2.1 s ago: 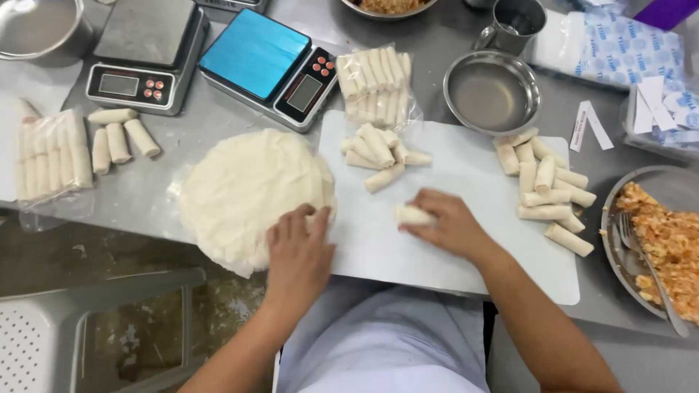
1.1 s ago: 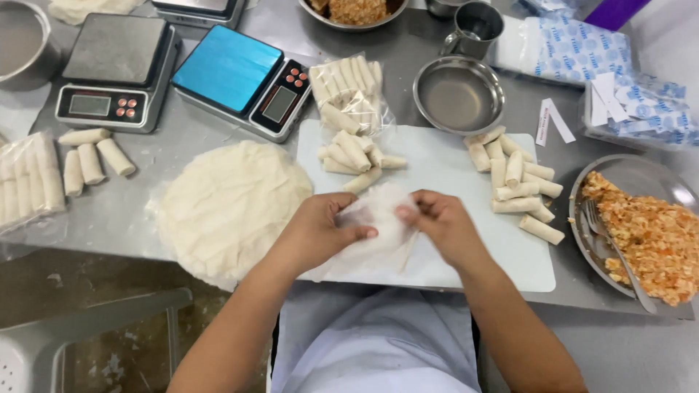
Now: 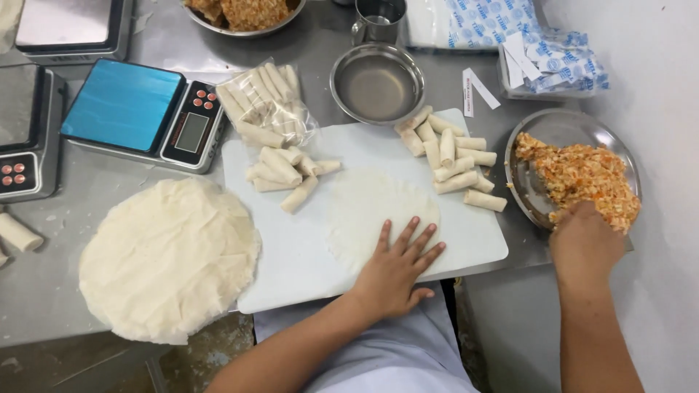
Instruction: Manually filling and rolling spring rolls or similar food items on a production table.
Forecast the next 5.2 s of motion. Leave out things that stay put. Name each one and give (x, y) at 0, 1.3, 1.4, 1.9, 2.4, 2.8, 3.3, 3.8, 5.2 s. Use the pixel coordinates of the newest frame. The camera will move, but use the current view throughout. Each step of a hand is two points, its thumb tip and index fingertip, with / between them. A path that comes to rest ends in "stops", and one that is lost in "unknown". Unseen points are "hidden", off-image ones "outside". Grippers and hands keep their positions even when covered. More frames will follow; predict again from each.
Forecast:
metal fork: (559, 207) (549, 192) (543, 199) (420, 228) (540, 182) (539, 203) stops
thin spring roll wrapper: (382, 218) (384, 228) (384, 228) (382, 228) (385, 203) (385, 205) (374, 209) (360, 200) (370, 216)
left hand: (435, 293)/(444, 244) (370, 265)/(383, 231) (369, 268)/(382, 236) (368, 281)/(370, 278) (352, 196)/(360, 189) (364, 243)/(390, 223) (367, 243)/(380, 230) (349, 234)/(349, 208) (358, 246)/(370, 223)
right hand: (574, 213)/(576, 218) (559, 213)/(557, 224) (543, 214)/(542, 209) (448, 236)/(440, 234) (560, 197)/(562, 198) (486, 165)/(484, 172) (398, 239)/(394, 226) (374, 226)/(376, 217) (383, 243)/(379, 227)

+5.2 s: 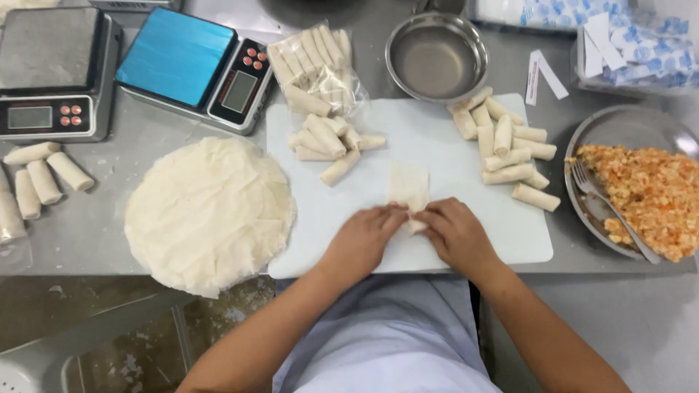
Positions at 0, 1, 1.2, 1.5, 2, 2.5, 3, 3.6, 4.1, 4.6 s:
metal fork: (612, 207) (612, 207) (612, 207) (612, 207) (612, 207) (612, 207) (612, 207) (612, 207) (612, 207) (634, 175)
thin spring roll wrapper: (410, 202) (408, 195) (408, 193) (409, 186) (407, 190) (411, 191) (320, 140) (305, 119) stops
thin spring roll wrapper: hidden hidden hidden hidden hidden hidden (209, 211) (363, 233) (420, 216) (420, 216)
left hand: (394, 231)/(409, 209) (389, 212)/(401, 197) (389, 206)/(399, 196) (386, 199)/(400, 184) (382, 200)/(395, 190) (399, 199)/(399, 165) (232, 220)/(231, 216) (322, 194)/(318, 177) (352, 206)/(362, 219) (425, 278)/(437, 260)
right hand: (418, 231)/(416, 215) (419, 202)/(418, 192) (417, 206)/(421, 196) (414, 203)/(417, 178) (420, 200)/(417, 190) (408, 209)/(419, 166) (318, 189)/(323, 157) (383, 209)/(383, 194) (511, 234)/(513, 228) (658, 222)/(647, 187)

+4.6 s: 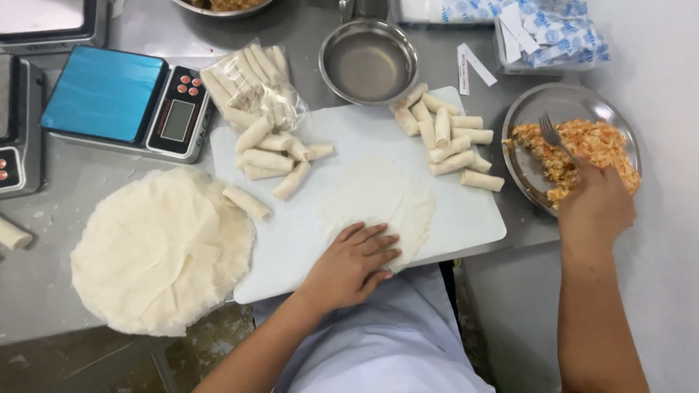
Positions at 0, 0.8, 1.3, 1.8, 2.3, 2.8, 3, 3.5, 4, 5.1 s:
metal fork: (562, 147) (541, 172) (425, 212) (401, 197) (523, 167) (538, 185) stops
thin spring roll wrapper: (378, 213) (378, 213) (372, 215) (376, 217) (385, 192) (386, 198) (383, 198) (369, 194) (367, 190) (368, 186)
left hand: (390, 273)/(399, 254) (386, 269)/(406, 242) (367, 272)/(374, 263) (370, 265)/(370, 261) (349, 176)/(362, 161) (352, 215)/(365, 210) (355, 225)/(366, 213) (374, 239)/(376, 202) (377, 245)/(377, 208) (359, 205)/(370, 182)
right hand: (593, 187)/(579, 157) (555, 195)/(546, 176) (463, 221)/(450, 218) (439, 203)/(432, 205) (525, 181)/(521, 169) (413, 202)/(415, 192) (407, 208)/(430, 222) (392, 222)/(383, 199) (374, 109)/(370, 97) (382, 201)/(374, 174)

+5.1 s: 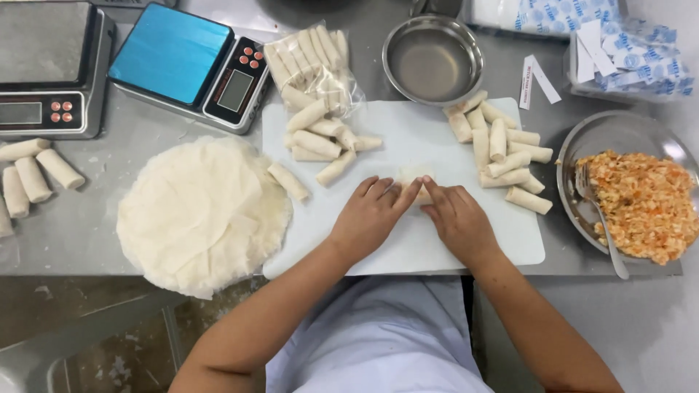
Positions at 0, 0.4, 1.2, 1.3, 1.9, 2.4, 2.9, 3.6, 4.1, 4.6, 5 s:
metal fork: (600, 214) (600, 214) (600, 214) (600, 214) (600, 214) (600, 214) (600, 214) (600, 214) (600, 208) (610, 203) (589, 220)
thin spring roll wrapper: (416, 188) (418, 187) (420, 220) (425, 238) (500, 209) stops
thin spring roll wrapper: hidden hidden hidden (197, 220) (368, 237) (416, 220) (422, 230) (443, 215) (421, 220) stops
left hand: (401, 205)/(417, 184) (396, 185)/(409, 183) (408, 219)/(423, 185) (388, 232)/(387, 207) (305, 193)/(325, 192) (358, 213)/(357, 200) (396, 216)/(403, 213) (392, 217)/(402, 210) (383, 242)/(401, 226) (357, 224)/(384, 216) (370, 240)/(393, 230)
right hand: (424, 205)/(423, 176) (435, 181)/(432, 183) (413, 229)/(418, 204) (424, 250)/(427, 227) (397, 215)/(383, 206) (440, 166)/(439, 175) (432, 242)/(438, 230) (487, 202)/(478, 204) (600, 217)/(619, 217) (628, 243)/(618, 213) (602, 244)/(598, 228)

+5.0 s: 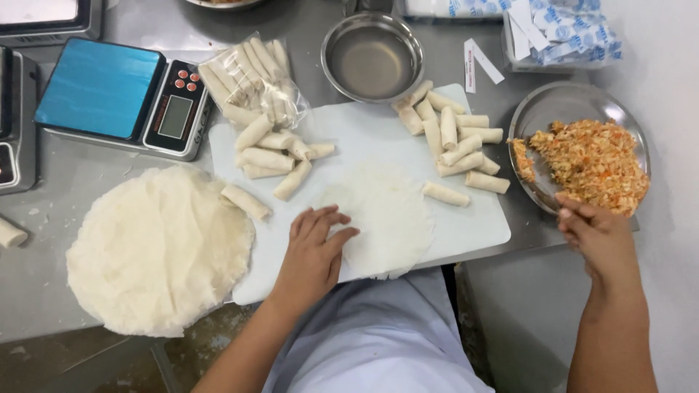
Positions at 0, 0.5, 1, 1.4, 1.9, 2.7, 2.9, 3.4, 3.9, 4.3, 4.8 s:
metal fork: (544, 191) (432, 220) (385, 206) (383, 231) (541, 169) (554, 191) stops
thin spring roll wrapper: (381, 221) (376, 221) (375, 220) (376, 223) (391, 194) (386, 191) (370, 188) (377, 195) (375, 195) (378, 199) (378, 187)
left hand: (335, 245)/(356, 232) (366, 271)/(367, 266) (335, 243)/(334, 225) (334, 230)/(339, 216) (357, 184)/(360, 187) (365, 225)/(379, 206) (372, 231)/(365, 190) (380, 247)/(381, 206) (382, 249)/(384, 211) (371, 245)/(366, 202) (355, 206)/(369, 191)
right hand: (562, 211)/(557, 197) (466, 234)/(452, 229) (416, 221)/(410, 218) (412, 234)/(400, 229) (526, 186)/(538, 165) (406, 207)/(434, 222) (384, 213)/(388, 207) (400, 216)/(389, 194) (381, 192)/(382, 151) (387, 235)/(393, 190) (385, 204)/(380, 192)

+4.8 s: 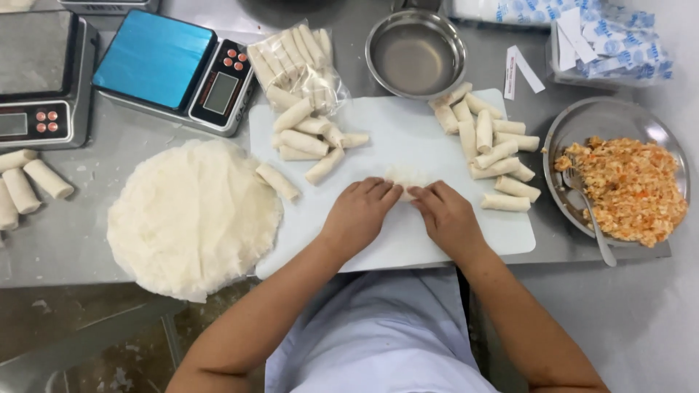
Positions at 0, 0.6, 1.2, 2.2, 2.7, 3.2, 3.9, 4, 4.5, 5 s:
metal fork: (589, 209) (589, 209) (589, 209) (589, 209) (589, 209) (589, 209) (587, 191) (588, 193) (503, 208) (436, 241)
thin spring roll wrapper: (407, 186) (409, 191) (412, 194) (298, 146) (288, 149) stops
thin spring roll wrapper: hidden hidden (192, 216) (187, 219) (364, 232) (407, 215) stops
left hand: (383, 202)/(398, 188) (389, 194)/(397, 188) (394, 206)/(405, 179) (163, 201)/(167, 195) (323, 228)/(321, 206) (350, 238)/(361, 243) (397, 264)/(402, 259) (394, 260)/(410, 247) (392, 260)/(402, 250) (395, 261)/(390, 258)
right hand: (413, 203)/(409, 191) (419, 197)/(419, 187) (419, 211)/(420, 182) (289, 202)/(288, 184) (376, 161)/(384, 177) (454, 271)/(452, 259) (600, 227)/(592, 199) (613, 225)/(604, 210) (518, 237)/(517, 232) (479, 247)/(465, 246)

